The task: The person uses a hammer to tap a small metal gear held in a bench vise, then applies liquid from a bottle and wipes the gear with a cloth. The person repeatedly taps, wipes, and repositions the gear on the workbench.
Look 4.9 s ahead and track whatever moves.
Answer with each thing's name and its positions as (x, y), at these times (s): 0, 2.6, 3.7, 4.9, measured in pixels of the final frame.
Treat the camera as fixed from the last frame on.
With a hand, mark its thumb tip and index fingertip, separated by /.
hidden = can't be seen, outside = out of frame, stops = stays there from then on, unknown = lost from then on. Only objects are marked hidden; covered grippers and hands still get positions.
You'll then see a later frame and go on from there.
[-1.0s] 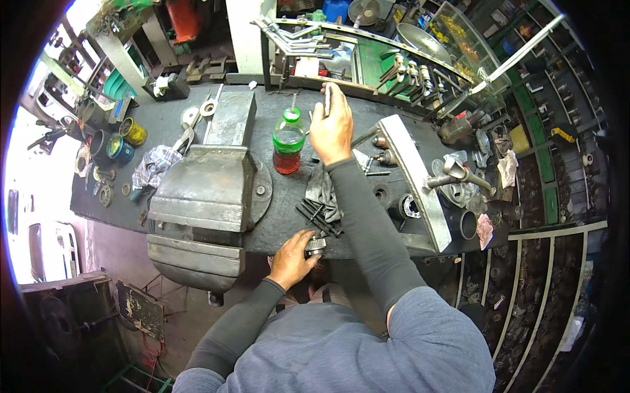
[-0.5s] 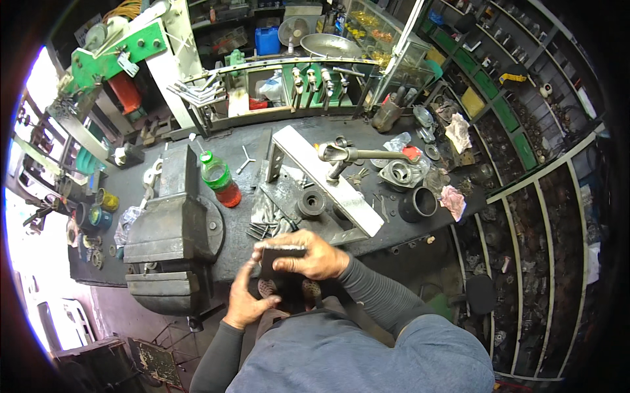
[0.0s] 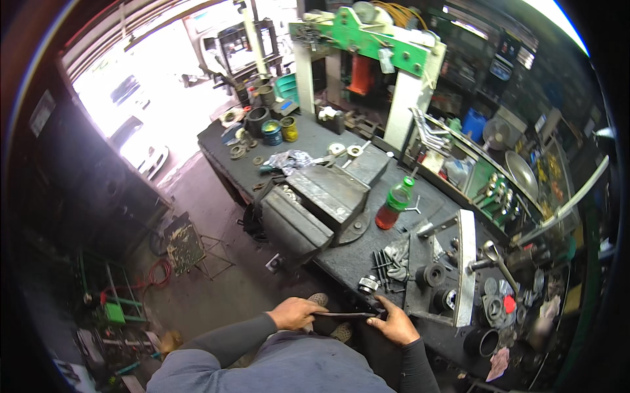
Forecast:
flat dark metal bar: (345, 314) (194, 265) (385, 273) (371, 278)
steel-headed hammer: hidden (203, 177) (400, 351) (399, 281)
left hand: (309, 317)/(324, 310) (183, 274)/(179, 272) (362, 269)/(358, 265) (356, 273)/(354, 272)
right hand: (366, 321)/(374, 295) (199, 195)/(213, 163) (386, 364)/(392, 361) (392, 296)/(399, 298)

